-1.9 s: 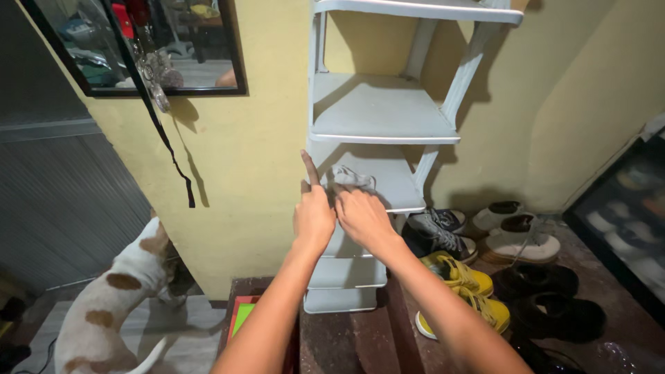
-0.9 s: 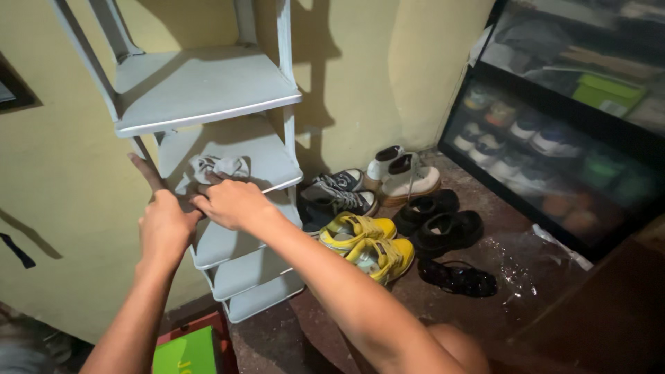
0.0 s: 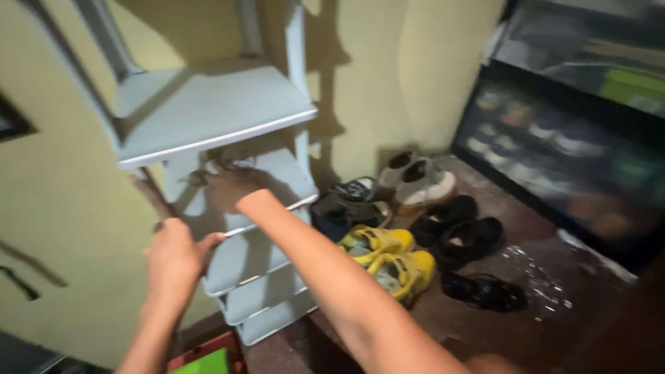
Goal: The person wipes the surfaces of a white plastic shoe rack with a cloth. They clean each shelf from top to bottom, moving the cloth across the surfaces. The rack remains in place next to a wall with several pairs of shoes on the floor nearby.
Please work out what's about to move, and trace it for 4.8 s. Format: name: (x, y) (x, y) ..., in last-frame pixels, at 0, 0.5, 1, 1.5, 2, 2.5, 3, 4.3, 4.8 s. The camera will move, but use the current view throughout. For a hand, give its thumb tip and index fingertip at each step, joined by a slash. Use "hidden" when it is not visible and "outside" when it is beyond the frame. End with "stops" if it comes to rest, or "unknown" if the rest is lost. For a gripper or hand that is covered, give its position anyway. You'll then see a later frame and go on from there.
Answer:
white cleaning cloth: (220, 168) (188, 171) (191, 194) (238, 200) (211, 168) (211, 166) (262, 187) (271, 176) (264, 176)
left hand: (221, 238)/(179, 238) (222, 235)/(188, 235) (224, 232)/(196, 226) (228, 225)/(191, 221) (226, 228)/(192, 224) (222, 234)/(147, 184) (224, 230)/(138, 175) (224, 229)/(185, 216) (224, 230)/(142, 177)
right hand: (212, 192)/(203, 183) (184, 162)/(187, 152) (199, 205)/(202, 202) (223, 224)/(227, 233) (203, 188)/(192, 167) (199, 175)/(210, 155) (252, 212)/(273, 213) (260, 206)/(267, 185) (257, 206)/(246, 201)

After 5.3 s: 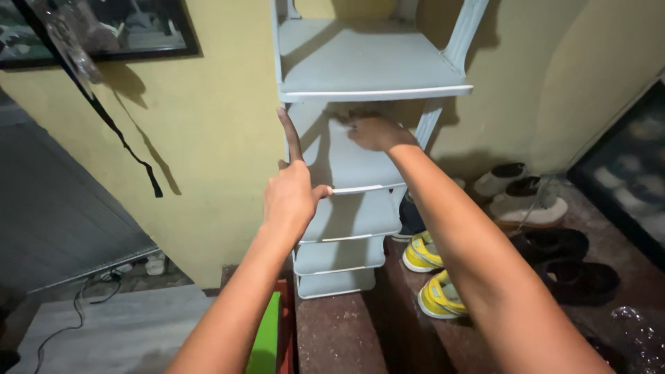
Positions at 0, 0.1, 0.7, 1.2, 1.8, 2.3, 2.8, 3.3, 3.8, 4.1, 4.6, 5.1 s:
white cleaning cloth: (348, 119) (347, 128) (367, 186) (382, 219) (365, 209) (353, 202) (358, 212) (354, 210) (351, 207) (351, 208) (346, 194) (342, 203)
left hand: (328, 192)/(275, 112) (328, 193)/(276, 111) (326, 189)/(275, 116) (326, 193)/(275, 122) (326, 190)/(291, 182) (326, 189)/(274, 116) (331, 181)/(277, 145) (325, 236)/(282, 212) (342, 234)/(278, 200) (346, 234)/(280, 202) stops
right hand: (349, 133)/(343, 118) (359, 138)/(347, 128) (393, 193)/(379, 186) (376, 241)/(381, 233) (351, 194)/(351, 171) (336, 218)/(342, 195) (346, 238)/(347, 226) (350, 236)/(345, 214) (348, 250)/(343, 212) (356, 254)/(345, 214) (335, 205)/(332, 187) (314, 182)/(317, 166)

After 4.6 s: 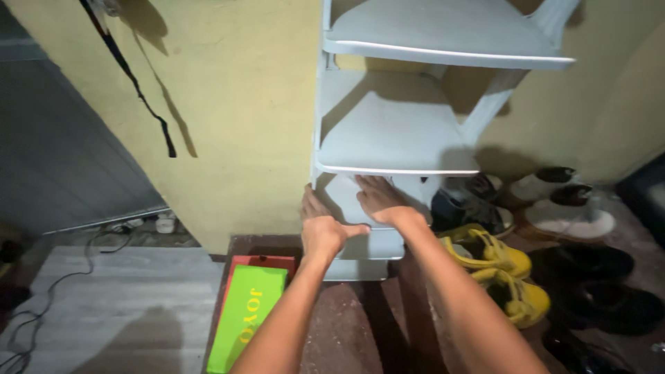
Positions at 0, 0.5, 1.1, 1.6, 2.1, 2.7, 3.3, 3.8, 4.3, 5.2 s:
white cleaning cloth: (372, 182) (367, 193) (360, 208) (370, 186) (383, 194) (398, 203) (568, 16) (483, 17) (495, 23) (501, 21)
left hand: (370, 229)/(303, 186) (366, 227)/(302, 186) (356, 228)/(305, 183) (366, 231)/(300, 187) (362, 228)/(299, 185) (364, 225)/(299, 181) (363, 223)/(298, 181) (362, 221)/(298, 177) (318, 183)/(267, 146) outside
right hand: (359, 193)/(357, 173) (339, 165)/(344, 147) (366, 235)/(348, 222) (356, 190)/(357, 174) (373, 163)/(383, 149) (396, 229)/(386, 206) (594, 50)/outside (462, 55)/(476, 68) (487, 53)/(487, 71) (441, 47)/(487, 100)

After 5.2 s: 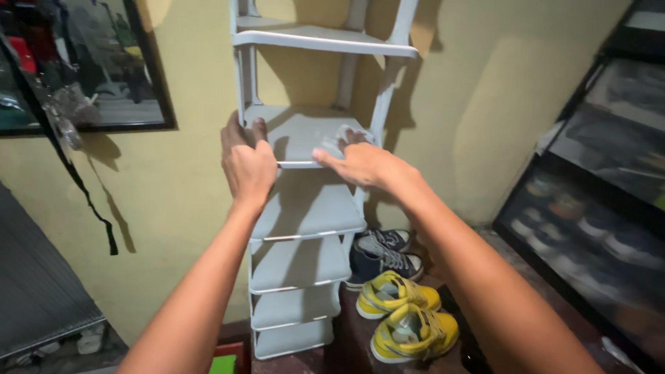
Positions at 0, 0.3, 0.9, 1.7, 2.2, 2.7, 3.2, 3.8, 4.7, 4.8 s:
white cleaning cloth: (343, 138) (345, 126) (331, 115) (329, 124) (337, 125) (298, 92) (344, 116) (330, 108) (338, 143) (335, 139)
left hand: (257, 120)/(236, 110) (257, 125)/(234, 111) (265, 128)/(237, 111) (270, 128)/(238, 112) (271, 131)/(239, 112) (275, 130)/(240, 112) (267, 131)/(233, 110) stops
right hand: (316, 153)/(356, 177) (316, 139)/(337, 128) (322, 117)/(334, 115) (325, 93)/(322, 99) (339, 100)/(341, 82) (297, 75)/(303, 63) (342, 130)/(342, 119) (320, 115)/(326, 106) (353, 149)/(359, 157) (348, 146)/(349, 153)

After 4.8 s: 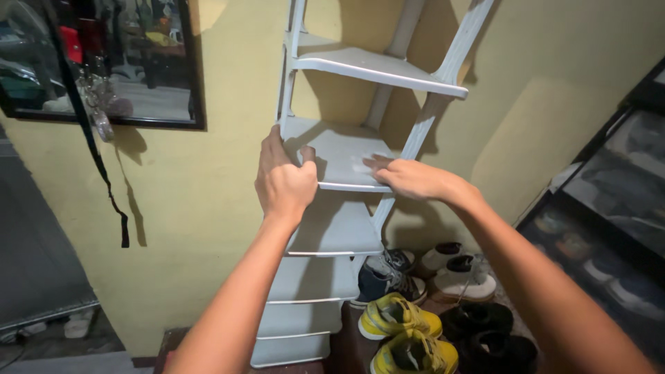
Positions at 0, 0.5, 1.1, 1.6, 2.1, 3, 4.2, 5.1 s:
white cleaning cloth: (367, 164) (340, 125) (344, 156) (334, 165) (316, 127) (326, 166) (303, 120) (312, 172)
left hand: (305, 149)/(276, 127) (304, 150)/(275, 127) (302, 151)/(275, 128) (302, 143)/(277, 130) (298, 142)/(277, 128) (292, 145)/(278, 130) stops
right hand: (379, 173)/(377, 179) (334, 130)/(334, 127) (344, 170)/(339, 157) (340, 177)/(341, 176) (313, 128)/(310, 127) (333, 186)/(323, 180) (301, 126)/(294, 119) (320, 187)/(306, 179)

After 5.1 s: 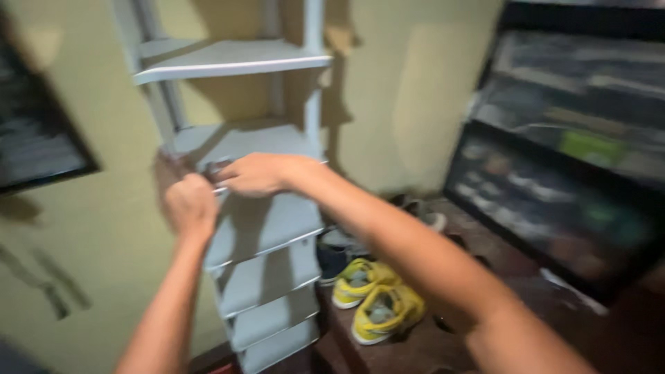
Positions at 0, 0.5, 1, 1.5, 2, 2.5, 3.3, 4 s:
white cleaning cloth: (214, 172) (194, 146) (188, 133) (213, 173) (283, 167) (293, 137) (295, 133) (298, 130)
left hand: (177, 157)/(158, 145) (180, 155)/(168, 144) (185, 159)/(165, 143) (184, 156)/(162, 146) (186, 161)/(169, 145) (187, 158)/(160, 145) (193, 158)/(162, 144) (195, 157)/(163, 144)
right hand: (226, 185)/(213, 181) (198, 154)/(187, 149) (184, 146)/(172, 134) (235, 185)/(206, 184) (302, 168)/(267, 164) (309, 154)/(308, 156) (306, 147)/(303, 145) (313, 143)/(307, 141)

